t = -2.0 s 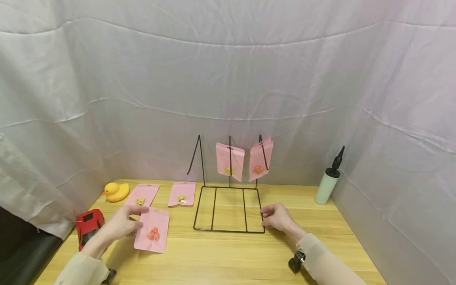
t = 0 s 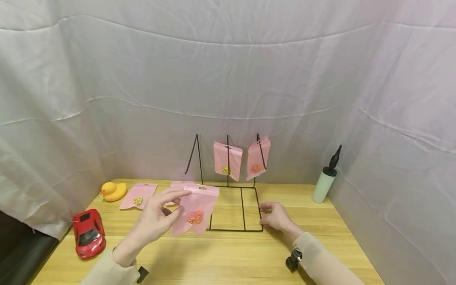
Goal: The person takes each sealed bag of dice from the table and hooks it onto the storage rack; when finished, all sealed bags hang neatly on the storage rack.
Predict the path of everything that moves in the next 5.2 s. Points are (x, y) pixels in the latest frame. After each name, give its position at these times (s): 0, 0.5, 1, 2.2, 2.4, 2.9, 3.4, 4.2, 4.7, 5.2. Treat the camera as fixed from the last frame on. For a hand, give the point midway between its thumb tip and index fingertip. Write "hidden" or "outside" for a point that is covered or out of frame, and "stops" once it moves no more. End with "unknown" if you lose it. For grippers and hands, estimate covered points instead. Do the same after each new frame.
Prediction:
pink bag of orange dice: (195, 209) (211, 206) (222, 200) (228, 191) (228, 189) (228, 186) (228, 181) (226, 167) stops
left hand: (189, 202) (199, 199) (210, 193) (216, 185) (217, 184) (217, 180) (218, 174) (218, 162) (219, 162) (211, 176)

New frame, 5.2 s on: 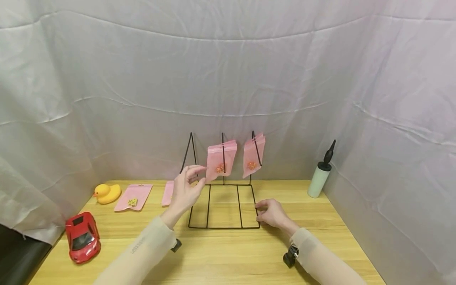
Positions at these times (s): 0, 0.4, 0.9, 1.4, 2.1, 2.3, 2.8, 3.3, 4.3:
pink bag of yellow dice: (169, 192) (169, 192) (177, 190) (174, 195) (171, 197) (171, 196) (172, 196) (174, 202) (182, 211)
left hand: (207, 174) (184, 185) (175, 193) (171, 199) (167, 196) (168, 194) (167, 195) (169, 203) (178, 212)

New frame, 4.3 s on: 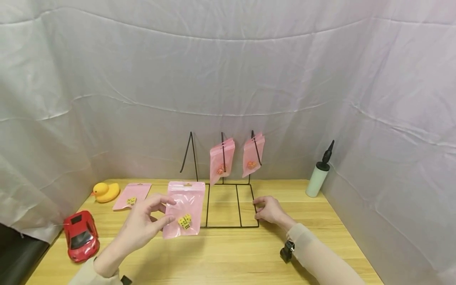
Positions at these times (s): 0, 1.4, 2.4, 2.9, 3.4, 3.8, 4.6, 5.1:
pink bag of yellow dice: (184, 210) (182, 195) (183, 186) (185, 181) (185, 178) (185, 175) (186, 168) (188, 164)
left hand: (177, 211) (173, 200) (175, 190) (178, 184) (177, 181) (177, 177) (180, 170) (181, 166)

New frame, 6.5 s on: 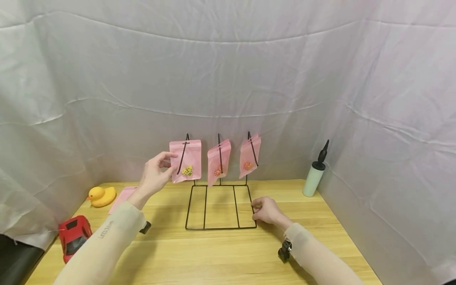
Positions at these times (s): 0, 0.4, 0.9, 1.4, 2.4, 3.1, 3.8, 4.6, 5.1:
pink bag of yellow dice: (125, 197) (125, 197) (125, 197) (137, 195) (140, 203) (145, 200) (145, 208) (151, 210) (151, 206)
left hand: (178, 162) (165, 164) (140, 183) (135, 203) (129, 201) (135, 196) (138, 201) (147, 205) (152, 205)

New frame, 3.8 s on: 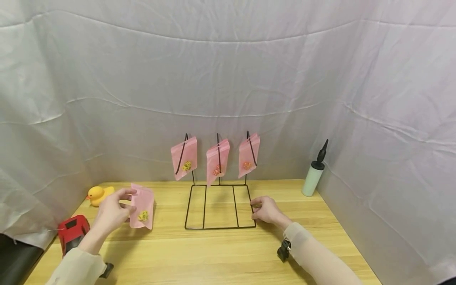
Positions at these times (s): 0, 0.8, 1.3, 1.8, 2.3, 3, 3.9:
pink bag of yellow dice: (142, 207) (148, 210) (152, 207) (157, 205) (164, 206) (164, 195) (168, 189)
left hand: (137, 201) (146, 205) (151, 205) (157, 206) (162, 210) (162, 203) (165, 195)

